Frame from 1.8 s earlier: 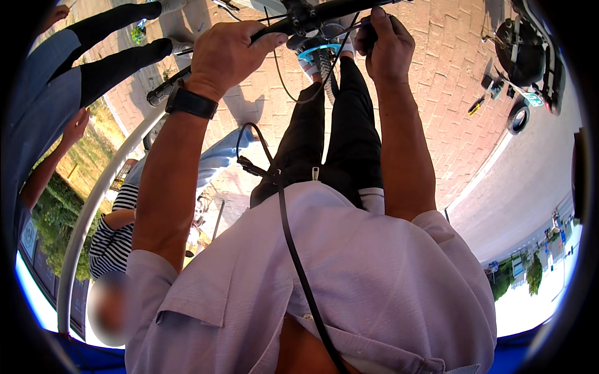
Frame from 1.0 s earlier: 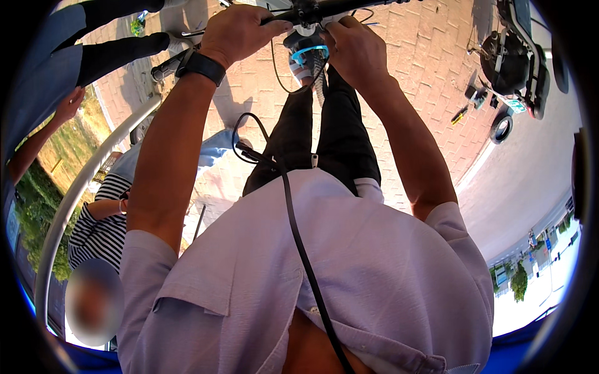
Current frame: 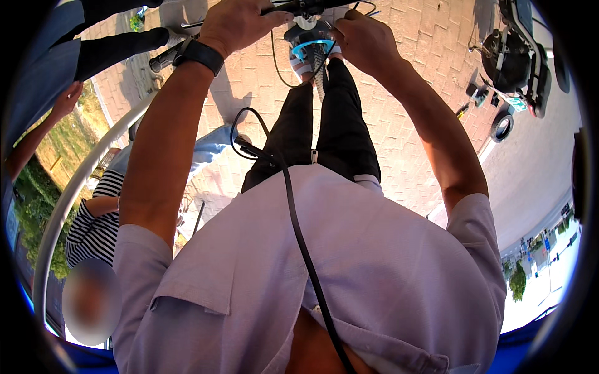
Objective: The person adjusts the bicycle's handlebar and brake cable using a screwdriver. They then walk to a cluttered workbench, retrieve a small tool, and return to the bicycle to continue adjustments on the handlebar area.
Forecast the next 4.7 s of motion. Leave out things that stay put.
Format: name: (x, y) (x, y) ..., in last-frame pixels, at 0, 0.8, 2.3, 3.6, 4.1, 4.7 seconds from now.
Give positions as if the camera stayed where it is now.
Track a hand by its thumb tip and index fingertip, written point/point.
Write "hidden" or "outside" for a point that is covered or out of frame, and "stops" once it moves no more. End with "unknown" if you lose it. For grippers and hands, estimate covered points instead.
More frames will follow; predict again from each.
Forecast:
screwdriver with dark handle: hidden (272, 53) (274, 53) (307, 44) (277, 10) (349, 30)
left hand: (290, 19)/(270, 12) (292, 19)/(268, 21) (282, 11)/(265, 17) (275, 10)/(275, 9) outside outside/(267, 6)
right hand: (334, 33)/(339, 30) (312, 31)/(300, 35) (277, 42)/(268, 51) (303, 43)/(300, 42) (286, 16)/(260, 10) (347, 30)/(348, 6)

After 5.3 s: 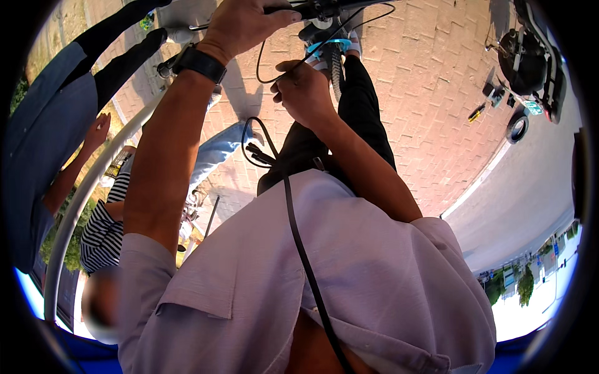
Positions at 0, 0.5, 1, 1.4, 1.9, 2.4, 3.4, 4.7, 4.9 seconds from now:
small white and blue bicycle: (321, 21) (326, 19) (328, 7) (260, 26) (206, 60) (208, 55) (316, 6) stops
screwdriver with dark handle: (281, 84) (368, 90) (392, 56) hidden hidden hidden (369, 62) (310, 43) (311, 40)
metal hex key: hidden hidden hidden outside (380, 3) (378, 10) (389, 41) (324, 34) (325, 31)
left hand: (295, 17)/(288, 9) (288, 18)/(283, 12) (279, 26)/(270, 22) (214, 56)/(201, 36) (171, 88)/(158, 78) (161, 84)/(157, 77) (288, 29)/(268, 20) (300, 16)/(279, 7) (300, 16)/(278, 8)
right hand: (283, 79)/(279, 71) (371, 81)/(368, 79) (389, 58)/(387, 56) (378, 17)/(378, 18) outside (374, 18)/(374, 17) (375, 52)/(370, 44) (316, 36)/(318, 38) (318, 35)/(320, 38)

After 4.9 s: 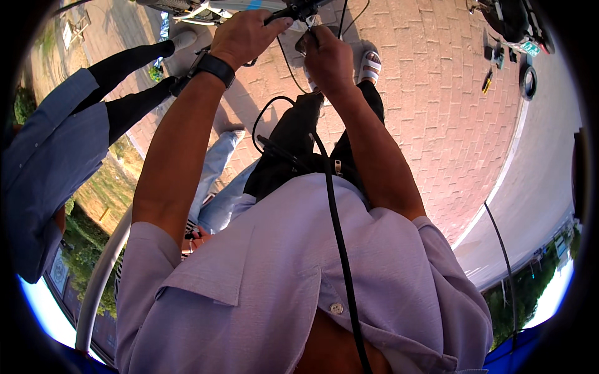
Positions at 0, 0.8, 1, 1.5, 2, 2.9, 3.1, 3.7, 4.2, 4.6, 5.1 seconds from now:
small white and blue bicycle: (298, 13) (296, 10) (297, 13) (271, 18) (303, 21) (305, 19) (305, 20) (304, 19) (305, 20) (303, 20) (300, 22)
screwdriver with dark handle: (304, 43) (285, 30) (281, 35) (280, 16) (326, 33) (313, 46) (302, 45) (284, 42) (285, 41) (285, 46) (301, 47)
metal hex key: (312, 29) (300, 23) (300, 28) (316, 22) (331, 17) (313, 29) (307, 32) (301, 27) (299, 28) (300, 30) (309, 34)
left hand: (286, 24)/(267, 24) (261, 1)/(272, 13) (258, 2)/(269, 15) (257, 4)/(269, 20) (288, 31)/(260, 37) (288, 28)/(260, 36) (286, 28)/(260, 35) (272, 12)/(269, 30) (276, 23)/(268, 29) stops
right hand: (308, 36)/(311, 39) (308, 24)/(292, 22) (296, 30)/(292, 31) (284, 21)/(290, 21) (340, 13)/(327, 23) (311, 39)/(318, 43) (304, 39)/(304, 46) (301, 29)/(285, 33) (303, 30)/(284, 31) (305, 31)/(287, 37) (303, 38)/(309, 50)

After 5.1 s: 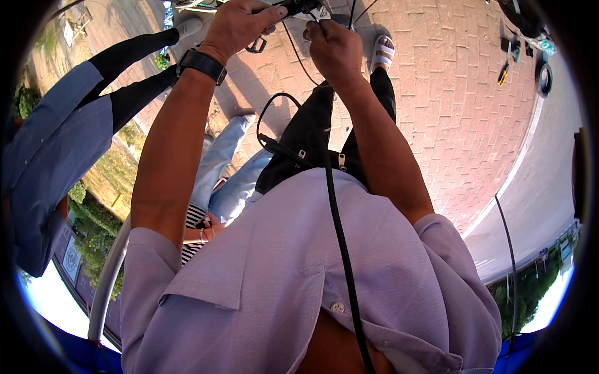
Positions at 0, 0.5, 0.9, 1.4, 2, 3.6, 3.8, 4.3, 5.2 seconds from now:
small white and blue bicycle: (307, 7) (305, 7) (302, 8) (310, 13) (322, 16) (304, 14) (305, 13) (304, 14) (316, 12)
screwdriver with dark handle: (309, 34) (308, 32) (308, 33) (291, 34) (270, 37) (307, 37) (310, 36) (309, 36) (295, 49)
left hand: (283, 12)/(275, 20) (283, 13)/(276, 18) (283, 11)/(276, 18) (282, 12)/(275, 18) (272, 5)/(272, 17) (287, 16)/(278, 21) stops
right hand: (310, 24)/(317, 36) (311, 26)/(320, 32) (308, 25)/(320, 30) (308, 21)/(311, 39) (312, 13)/(292, 22) (311, 29)/(321, 37) (314, 26)/(324, 31) (310, 26)/(318, 37) (318, 19)/(300, 37)

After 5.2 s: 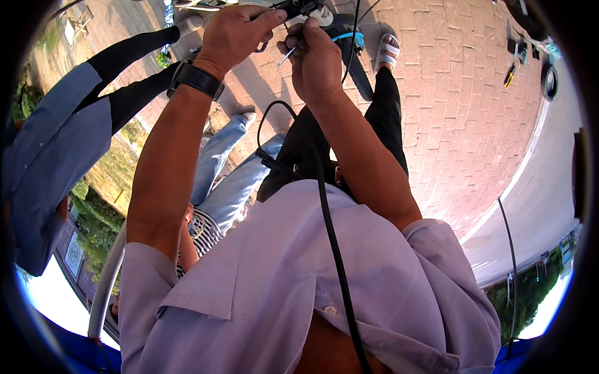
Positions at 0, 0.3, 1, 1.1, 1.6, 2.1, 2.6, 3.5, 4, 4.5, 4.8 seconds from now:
small white and blue bicycle: (314, 11) (316, 14) (306, 13) (305, 13) (305, 12) (303, 14) (302, 10) (307, 7) (306, 4) outside outside
screwdriver with dark handle: (291, 51) (294, 49) (315, 37) (314, 37) (316, 34) (316, 32) (315, 31) (291, 43) (282, 42) (276, 18) (278, 23)
metal hex key: (308, 18) (309, 22) (322, 15) (322, 16) (321, 15) (323, 14) (321, 11) (315, 21) (312, 21) (298, 2) (296, 6)
left hand: (283, 16)/(273, 23) (280, 17)/(272, 23) (277, 17)/(273, 21) (277, 17)/(273, 21) (278, 16)/(268, 26) (279, 16)/(272, 25) (283, 17)/(271, 28) (280, 16)/(269, 27) (272, 9)/(271, 21) outside/(266, 13) outside/(264, 24)
right hand: (316, 19)/(296, 38) (302, 25)/(290, 39) (316, 23)/(322, 29) (317, 23)/(324, 28) (324, 24)/(333, 28) (327, 22)/(336, 26) (316, 17)/(322, 28) (301, 21)/(297, 35) (293, 21)/(280, 37) (295, 2)/(271, 16) (293, 7)/(275, 18)

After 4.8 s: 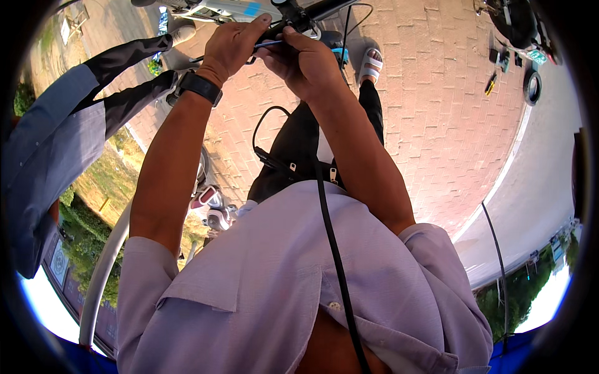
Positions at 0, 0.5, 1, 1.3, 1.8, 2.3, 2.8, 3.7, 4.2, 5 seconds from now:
small white and blue bicycle: (298, 19) (304, 22) (300, 26) (275, 31) (260, 34) (256, 31) (258, 33) outside stops
screwdriver with dark handle: (275, 43) (286, 48) (434, 108) (446, 121) (492, 155) (536, 66) hidden hidden hidden hidden
metal hex key: (292, 28) (313, 38) (457, 94) (461, 103) (504, 145) (538, 51) hidden hidden hidden hidden
left hand: (263, 19)/(261, 42) (267, 16)/(261, 38) (235, 17)/(240, 13) (232, 59)/(222, 52) outside (380, 2)/outside (380, 5)/(366, 7) unknown
right hand: (290, 29)/(273, 38) (302, 35)/(286, 44) (444, 92)/(437, 98) (451, 106)/(446, 110) (497, 142)/(493, 146) (535, 53)/(532, 58) unknown

